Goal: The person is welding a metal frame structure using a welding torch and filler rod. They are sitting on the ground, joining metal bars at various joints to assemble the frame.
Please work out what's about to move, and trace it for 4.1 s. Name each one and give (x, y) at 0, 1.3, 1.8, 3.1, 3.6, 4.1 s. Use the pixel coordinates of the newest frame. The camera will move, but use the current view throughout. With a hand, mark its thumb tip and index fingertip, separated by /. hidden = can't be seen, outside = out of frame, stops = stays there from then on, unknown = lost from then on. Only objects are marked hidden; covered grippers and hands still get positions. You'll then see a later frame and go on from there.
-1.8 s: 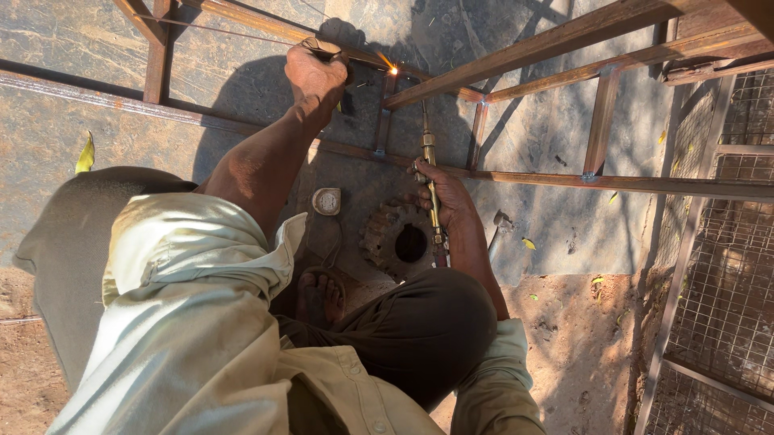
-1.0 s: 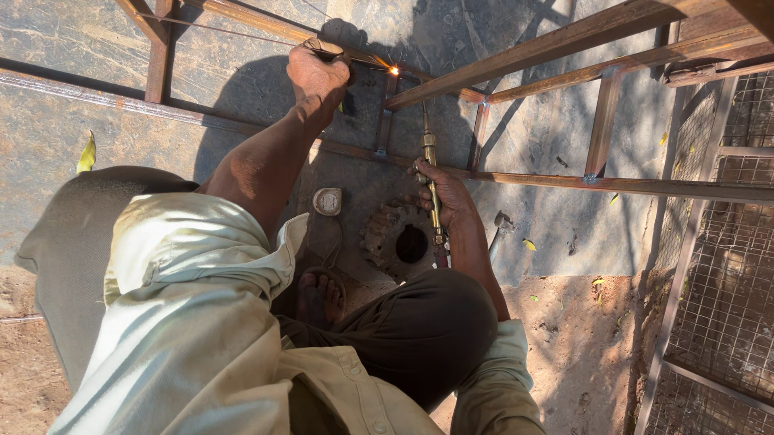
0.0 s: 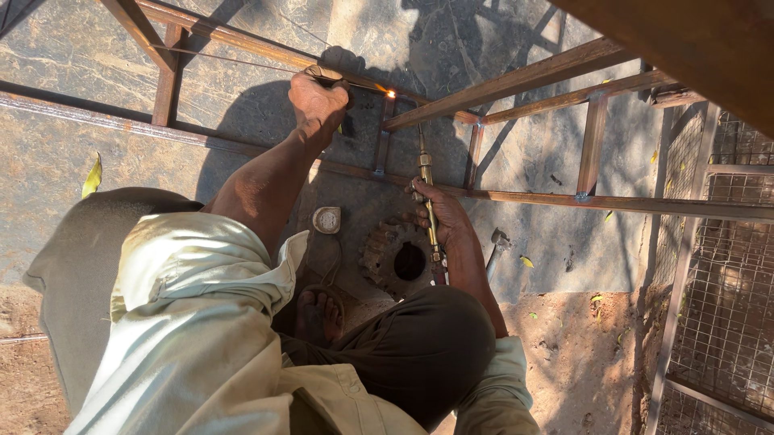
brass gas welding torch: (427, 180) (426, 180) (426, 180) (499, 243) (633, 360) (556, 249)
thin metal filler rod: (287, 70) (285, 70) (287, 71) (345, 195) hidden hidden
left hand: (349, 71)/(345, 67) (351, 71)/(343, 66) (347, 75)/(343, 69) (385, 178)/(386, 182) unknown
right hand: (417, 178)/(410, 192) (416, 178)/(409, 191) (417, 177)/(409, 192) (487, 258)/(477, 259) (607, 380)/(596, 348) (552, 278)/(535, 274)

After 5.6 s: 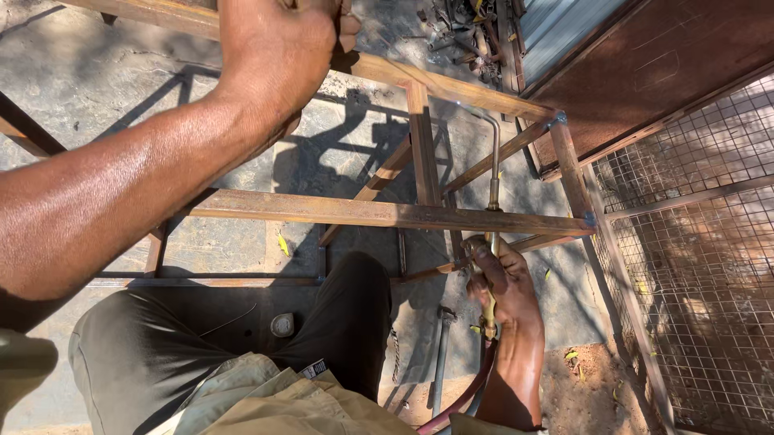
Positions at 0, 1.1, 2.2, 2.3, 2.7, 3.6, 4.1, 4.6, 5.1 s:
brass gas welding torch: (492, 237) (482, 213) (488, 213) stops
thin metal filler rod: hidden (335, 51) (351, 39) (351, 35) (354, 33) (352, 36) stops
left hand: (330, 3)/(346, 13) (299, 7)/(290, 26) (308, 9)/(325, 20) (306, 16)/(321, 31) (307, 12)/(324, 29) (317, 0)/(316, 26) (312, 1)/(315, 12) outside/(319, 16) (312, 3)/(315, 23)
right hand: (482, 254)/(470, 242) (478, 241)/(473, 238) (481, 239)/(477, 241) (481, 238)/(477, 240) (478, 238)/(476, 239) (479, 240)/(475, 240) (478, 237)/(473, 242) stops

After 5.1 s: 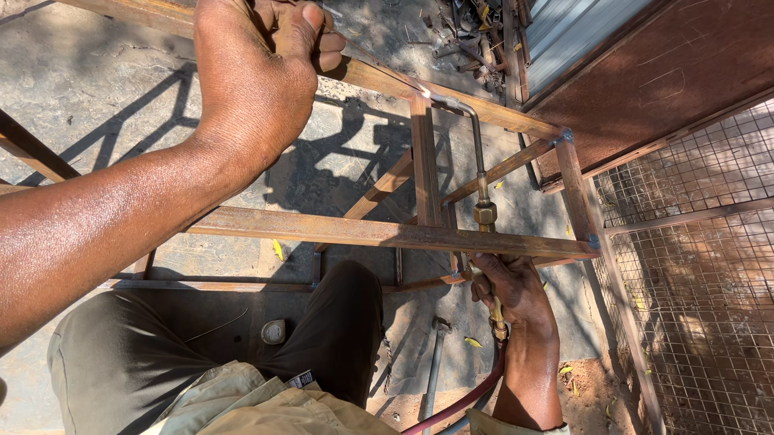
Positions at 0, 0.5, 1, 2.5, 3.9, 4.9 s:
brass gas welding torch: (486, 225) (487, 226) (487, 226) (484, 226) (480, 224) (511, 352)
thin metal filler rod: (346, 47) (344, 51) (344, 51) (340, 52) (335, 53) (356, 104)
left hand: (309, 8)/(312, 30) (309, 12)/(311, 33) (308, 7)/(316, 34) (304, 11)/(303, 19) (305, 13)/(302, 14) (309, 71)/(316, 95)
right hand: (476, 250)/(472, 254) (476, 253)/(472, 257) (477, 252)/(472, 260) (473, 253)/(469, 258) (469, 252)/(465, 256) (499, 376)/(490, 359)

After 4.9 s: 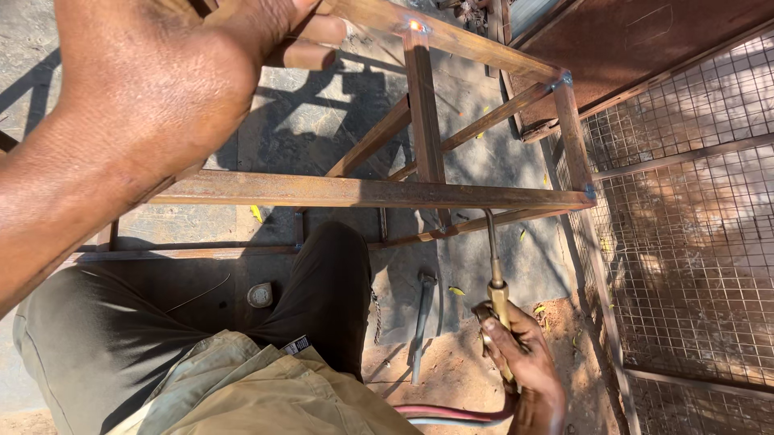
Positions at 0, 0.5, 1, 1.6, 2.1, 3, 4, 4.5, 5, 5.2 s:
brass gas welding torch: (499, 300) (565, 342) (537, 297) (539, 290) (540, 294) (533, 300) (544, 296) (539, 292) stops
thin metal filler rod: (357, 35) (271, 66) (256, 44) (278, 45) (270, 51) (231, 73) (261, 57) (257, 49) stops
left hand: outside/(307, 23) (307, 91)/(295, 80) (307, 82)/(287, 72) (319, 69)/(300, 72) (303, 80)/(299, 88) (290, 104)/(281, 128) (310, 96)/(296, 101) (310, 90)/(294, 102) (306, 91)/(291, 99) (312, 87)/(296, 95)
right hand: (488, 322)/(479, 307) (564, 374)/(545, 336) (540, 328)/(519, 322) (541, 323)/(518, 309) (540, 327)/(521, 315) (539, 331)/(520, 312) (546, 329)/(525, 312) (539, 323)/(523, 312) stops

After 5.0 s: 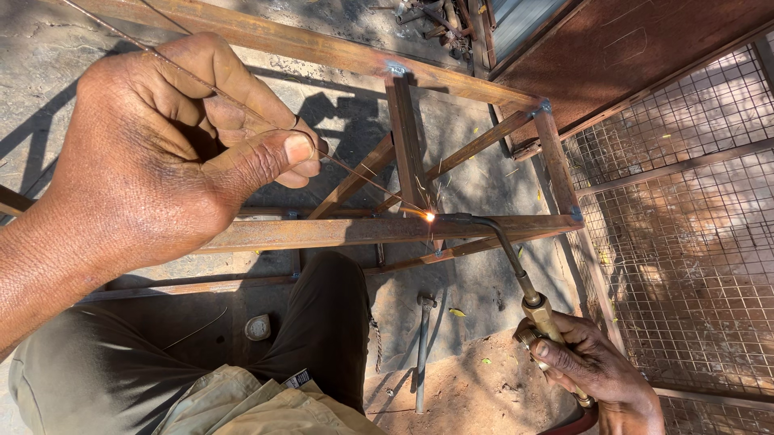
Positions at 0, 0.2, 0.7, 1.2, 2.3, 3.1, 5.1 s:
brass gas welding torch: (539, 313) (541, 313) (541, 312) (541, 311) (539, 312) (536, 310) (477, 304)
left hand: (293, 143)/(279, 152) (298, 140)/(283, 148) (296, 138)/(280, 137) (285, 140)/(270, 139) (295, 143)/(285, 145) (288, 141)/(281, 141) outside
right hand: (540, 345)/(524, 334) (545, 345)/(525, 333) (547, 347)/(527, 330) (544, 348)/(528, 335) (541, 346)/(526, 332) (541, 345)/(521, 325) (454, 337)/(433, 317)

